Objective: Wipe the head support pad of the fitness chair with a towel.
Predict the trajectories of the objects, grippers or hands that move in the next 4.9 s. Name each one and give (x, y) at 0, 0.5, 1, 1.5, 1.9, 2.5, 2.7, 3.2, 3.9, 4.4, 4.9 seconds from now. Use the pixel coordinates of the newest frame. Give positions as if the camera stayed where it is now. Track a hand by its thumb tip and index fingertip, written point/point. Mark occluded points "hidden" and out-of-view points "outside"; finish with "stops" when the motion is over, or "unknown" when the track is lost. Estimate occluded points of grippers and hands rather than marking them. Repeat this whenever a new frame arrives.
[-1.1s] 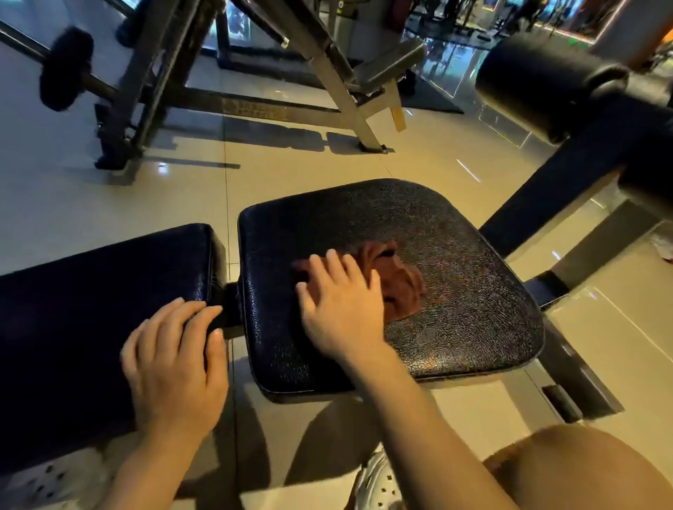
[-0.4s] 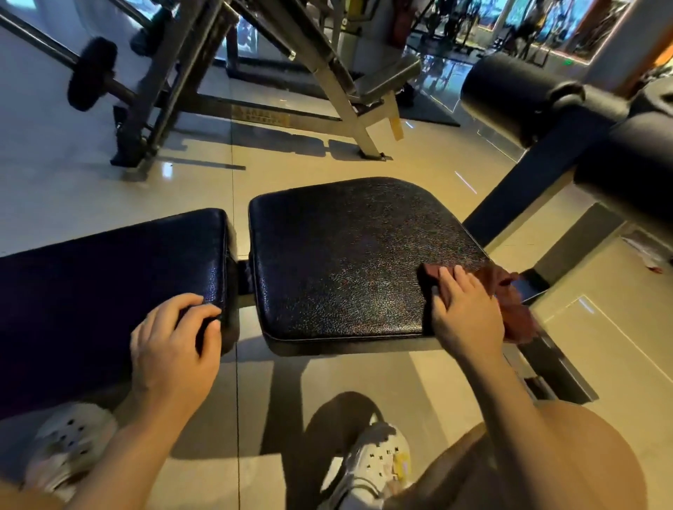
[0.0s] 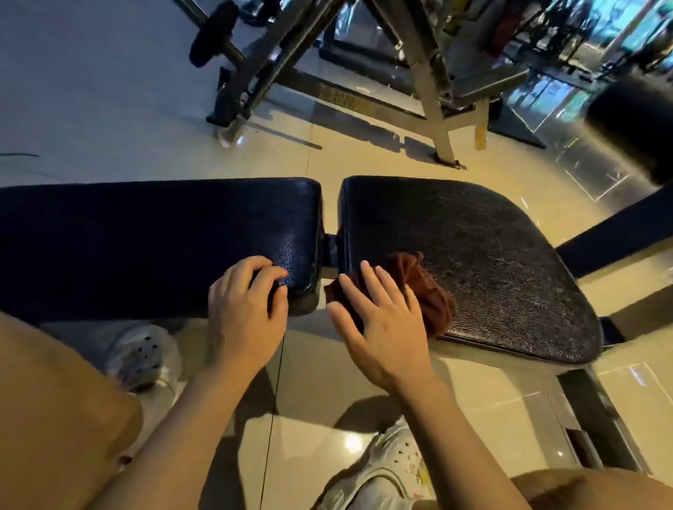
reddish-brown towel: (408, 291) (389, 263) (380, 198) (399, 291) (386, 219) (392, 263) (407, 303) (412, 293) (441, 299) (565, 341) (506, 325)
left hand: (276, 290)/(277, 275) (279, 278)/(275, 258) (282, 278)/(281, 255) (280, 278)/(278, 253) (282, 277)/(280, 254) (280, 279)/(278, 254) (283, 287)/(275, 257) (346, 291)/(344, 258) (383, 337)/(370, 309) (459, 424)/(445, 392) (493, 361)/(483, 334)
right hand: (327, 306)/(339, 270) (335, 277)/(336, 232) (337, 199)/(341, 172) (339, 318)/(351, 267) (336, 215)/(344, 185) (333, 268)/(345, 239) (370, 359)/(357, 291) (380, 335)/(363, 288) (398, 332)/(390, 288) (549, 376)/(548, 327) (476, 355)/(459, 320)

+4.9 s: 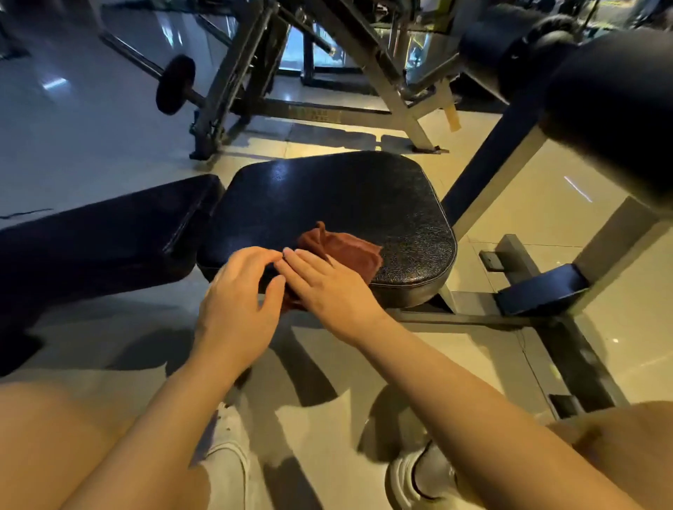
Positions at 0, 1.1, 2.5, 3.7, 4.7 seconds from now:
reddish-brown towel: (334, 258) (302, 244) (607, 29) (651, 122) outside
left hand: (275, 279)/(277, 260) (237, 196)/(252, 188) outside (633, 50)/(632, 23) (627, 29)/(609, 41)
right hand: (307, 289)/(279, 257) (242, 244)/(243, 243) outside outside/(671, 22) outside

